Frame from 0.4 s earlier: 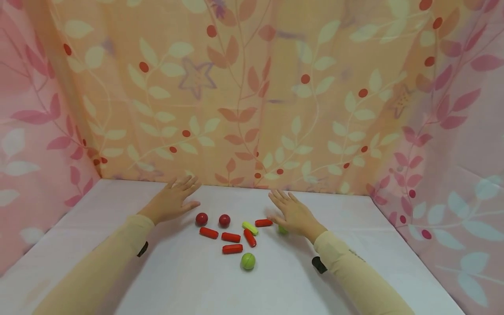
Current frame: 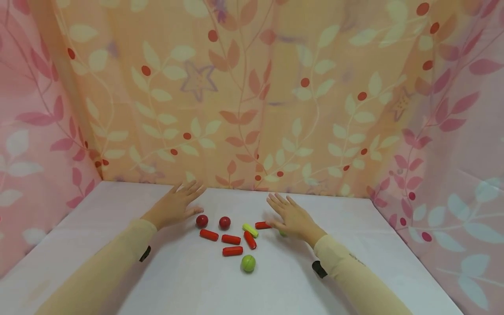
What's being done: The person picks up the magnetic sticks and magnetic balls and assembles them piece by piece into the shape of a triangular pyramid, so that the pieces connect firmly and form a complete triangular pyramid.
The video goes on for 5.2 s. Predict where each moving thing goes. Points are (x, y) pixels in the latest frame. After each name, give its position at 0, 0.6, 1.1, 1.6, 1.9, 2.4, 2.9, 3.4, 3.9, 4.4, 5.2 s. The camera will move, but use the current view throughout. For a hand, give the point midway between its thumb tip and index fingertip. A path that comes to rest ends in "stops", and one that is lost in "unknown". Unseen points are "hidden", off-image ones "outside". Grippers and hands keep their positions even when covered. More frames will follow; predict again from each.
red magnetic ball: (202, 221) (202, 221) (202, 221) (202, 221) (202, 221) (202, 221) (202, 221) (202, 221) (203, 221) (206, 212) (215, 210)
red magnetic stick: (263, 225) (263, 225) (263, 225) (263, 225) (263, 225) (263, 225) (263, 225) (263, 225) (263, 223) (262, 219) (255, 218)
left hand: (201, 199) (206, 210) (206, 211) (207, 206) (204, 206) (201, 207) (203, 215) (202, 220) (202, 219) (204, 211) (213, 209)
right hand: (266, 212) (264, 217) (263, 218) (267, 218) (269, 213) (268, 214) (266, 220) (267, 224) (267, 224) (266, 220) (259, 219)

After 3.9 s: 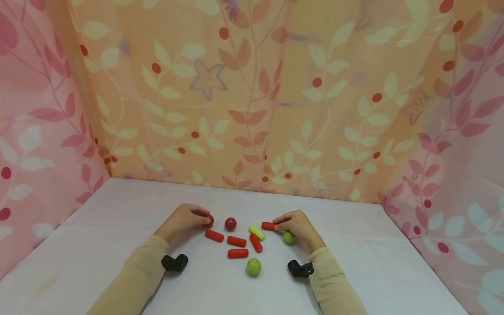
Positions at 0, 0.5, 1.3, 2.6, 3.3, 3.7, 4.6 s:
red magnetic ball: (209, 221) (212, 213) (221, 210) (234, 217) (236, 219) (237, 219) (242, 223)
red magnetic stick: (269, 226) (269, 222) (262, 220) (252, 222) (250, 221) (251, 222) (253, 231)
left hand: (208, 219) (210, 212) (219, 210) (232, 215) (235, 217) (236, 217) (241, 220)
right hand: (274, 226) (273, 223) (265, 221) (257, 223) (255, 223) (256, 224) (253, 229)

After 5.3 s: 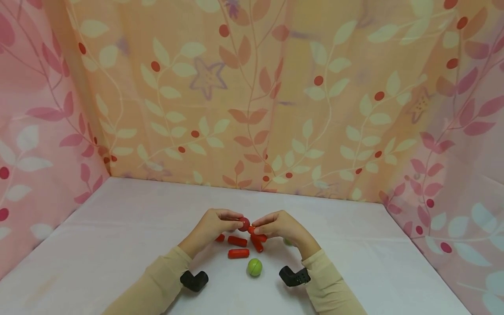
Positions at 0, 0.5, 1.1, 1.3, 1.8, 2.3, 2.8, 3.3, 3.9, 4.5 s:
left hand: (242, 222) (243, 222) (245, 226) (242, 223) (225, 216) (215, 222) (213, 231) (214, 236) (215, 239) (217, 239)

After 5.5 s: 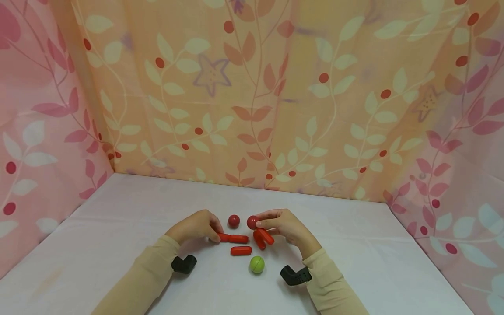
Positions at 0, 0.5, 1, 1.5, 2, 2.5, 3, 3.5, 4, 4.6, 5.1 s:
red magnetic stick: (223, 237) (223, 236) (223, 236) (223, 235) (216, 237) (214, 233) (218, 229) (226, 225) (233, 223) (239, 225) (239, 225)
left hand: (220, 240) (226, 243) (224, 242) (224, 242) (222, 238) (221, 233) (228, 225) (231, 226) (239, 222) (243, 224) (244, 223)

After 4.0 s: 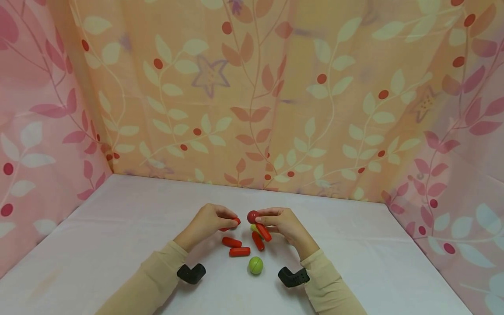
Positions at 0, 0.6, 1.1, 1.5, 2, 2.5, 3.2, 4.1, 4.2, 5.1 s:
red magnetic ball: (253, 217) (252, 218) (251, 218) (253, 216) (255, 215) (255, 218) (257, 217) (261, 214) stops
red magnetic stick: (232, 224) (237, 226) (237, 225) (241, 221) (242, 221) (243, 222) (243, 218) (246, 215) stops

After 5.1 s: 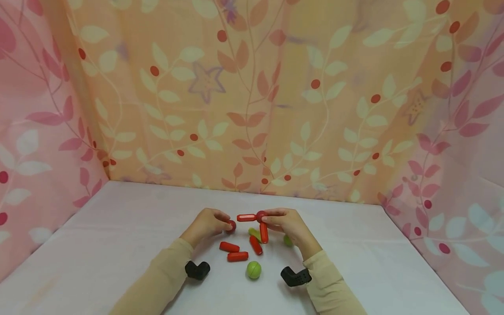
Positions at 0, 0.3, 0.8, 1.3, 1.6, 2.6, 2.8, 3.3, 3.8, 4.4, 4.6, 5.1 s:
red magnetic stick: (264, 233) (265, 233) (265, 233) (264, 233) (264, 233) (263, 234) (263, 233) (261, 230) (260, 229) (260, 230) (259, 230) (253, 239)
red magnetic ball: (231, 226) (229, 226) (225, 222) (226, 221) (228, 220) (230, 221) (230, 221) (230, 216) stops
left hand: (230, 226) (228, 226) (224, 222) (225, 219) (226, 218) (229, 221) (229, 219) (228, 214) stops

